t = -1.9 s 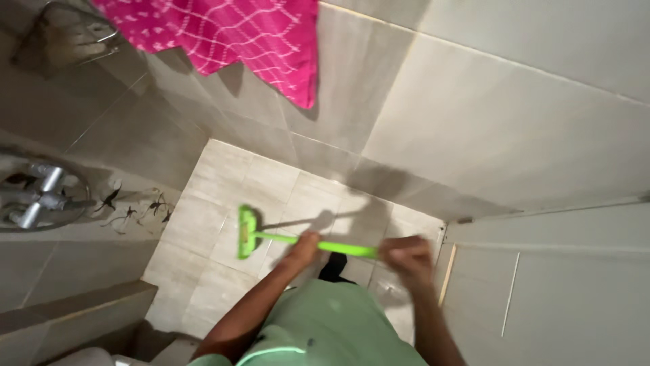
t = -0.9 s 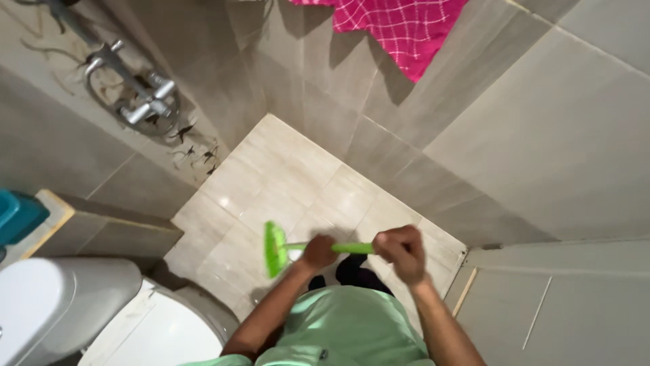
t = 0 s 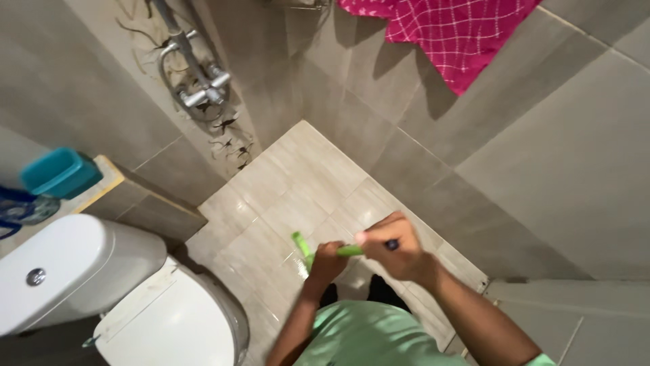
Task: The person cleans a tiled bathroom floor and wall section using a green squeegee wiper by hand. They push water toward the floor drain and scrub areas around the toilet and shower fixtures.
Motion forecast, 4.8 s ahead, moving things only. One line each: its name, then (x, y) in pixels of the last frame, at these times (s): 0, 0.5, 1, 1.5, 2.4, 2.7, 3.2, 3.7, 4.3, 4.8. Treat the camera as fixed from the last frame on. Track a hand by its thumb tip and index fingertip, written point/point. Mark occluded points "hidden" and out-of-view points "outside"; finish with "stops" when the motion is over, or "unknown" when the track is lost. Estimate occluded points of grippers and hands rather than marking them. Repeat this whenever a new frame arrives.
green long-handled floor squeegee: (335, 251) (290, 278) (323, 257) (314, 279) (346, 325) (356, 342) outside outside outside outside
left hand: (347, 252)/(344, 253) (305, 277)/(302, 278) (342, 252)/(338, 254) (330, 271)/(329, 274) (352, 310)/(348, 312) (363, 322)/(362, 320) outside outside outside outside
right hand: (359, 242)/(368, 251) (327, 248)/(346, 259) (361, 231)/(391, 240) (378, 243)/(401, 249) (405, 321)/(424, 320) outside outside outside outside outside

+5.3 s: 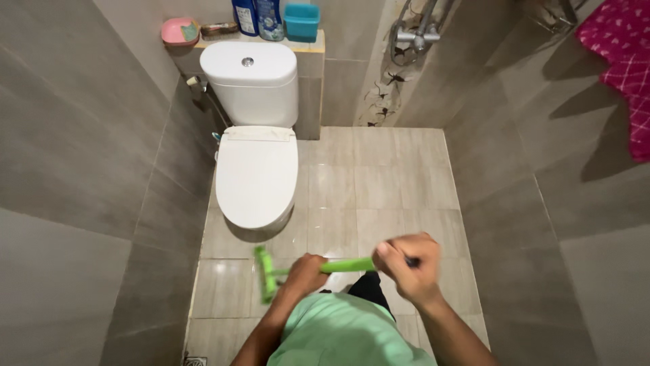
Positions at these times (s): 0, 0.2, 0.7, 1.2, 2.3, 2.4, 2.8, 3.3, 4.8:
green long-handled floor squeegee: (315, 268) (323, 265) (359, 239) (435, 207) (423, 129) (404, 122) (429, 64) (375, 63) (408, 21)
left hand: (328, 271)/(328, 271) (335, 266)/(331, 267) (367, 250)/(364, 252) (430, 224)/(426, 227) (421, 157)/(416, 159) (403, 148)/(399, 150) (427, 105)/(423, 107) (377, 102)/(373, 104) (407, 64)/(404, 67)
right hand: (384, 246)/(405, 273) (374, 237)/(389, 261) (436, 229)/(450, 257) (522, 171)/(537, 200) (519, 83)/(521, 100) (485, 82)/(484, 96) outside/(480, 9) (438, 5)/(442, 17) outside

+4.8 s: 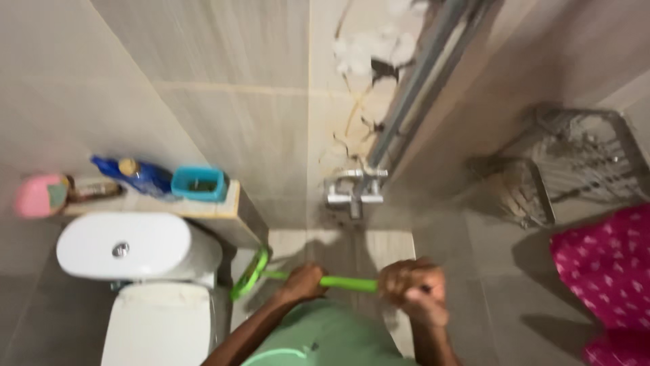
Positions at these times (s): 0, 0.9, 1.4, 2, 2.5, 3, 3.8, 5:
green long-handled floor squeegee: (313, 280) (307, 249) (298, 261) (318, 264) (339, 270) (326, 257) (317, 264) (329, 261)
left hand: (325, 285)/(323, 284) (325, 253)/(321, 253) (313, 269)/(313, 269) (328, 270)/(326, 271) (347, 276)/(345, 274) (336, 262)/(336, 261) (330, 271)/(326, 271) (343, 266)/(340, 266)
right hand: (405, 286)/(409, 299) (366, 237)/(377, 263) (365, 261)/(370, 276) (371, 281)/(388, 301) (370, 284)/(391, 296) (384, 259)/(384, 274) (374, 259)/(377, 282) (416, 262)/(416, 291)

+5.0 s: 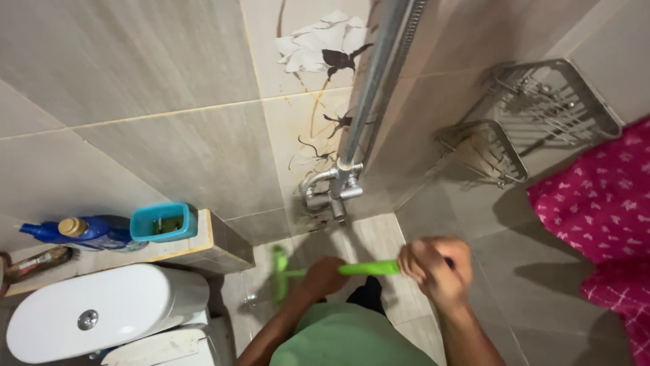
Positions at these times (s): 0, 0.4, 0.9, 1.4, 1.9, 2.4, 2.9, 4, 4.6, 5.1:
green long-handled floor squeegee: (331, 270) (328, 251) (270, 260) (313, 265) (309, 267) (291, 278) (318, 262) (399, 272) (449, 290) (481, 266)
left hand: (346, 273)/(343, 273) (337, 250)/(335, 252) (280, 254)/(275, 257) (323, 260)/(319, 262) (317, 264)/(315, 265) (305, 271)/(301, 273) (326, 256)/(321, 258) (398, 267)/(390, 265) (442, 287)/(434, 282) (465, 273)/(460, 270)
right hand: (417, 249)/(424, 277) (375, 211)/(389, 233) (294, 214)/(313, 230) (375, 215)/(397, 239) (349, 231)/(367, 253) (346, 244)/(361, 261) (371, 217)/(384, 244) (473, 231)/(483, 255) (575, 256)/(572, 276) (600, 241)/(607, 265)

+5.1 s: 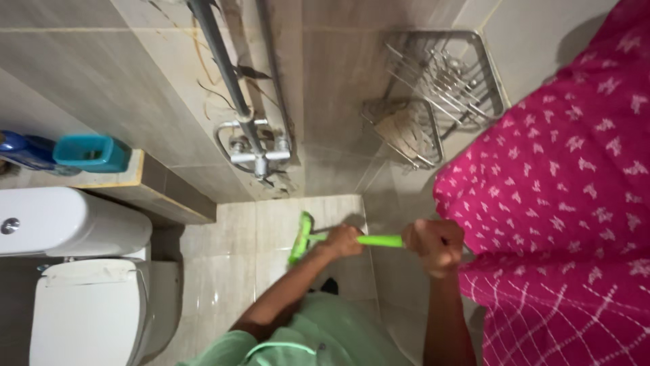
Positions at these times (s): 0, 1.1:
green long-handled floor squeegee: (348, 239) (331, 243)
left hand: (358, 246)/(357, 243) (341, 244)/(339, 240)
right hand: (421, 225)/(424, 250) (419, 258)/(417, 285)

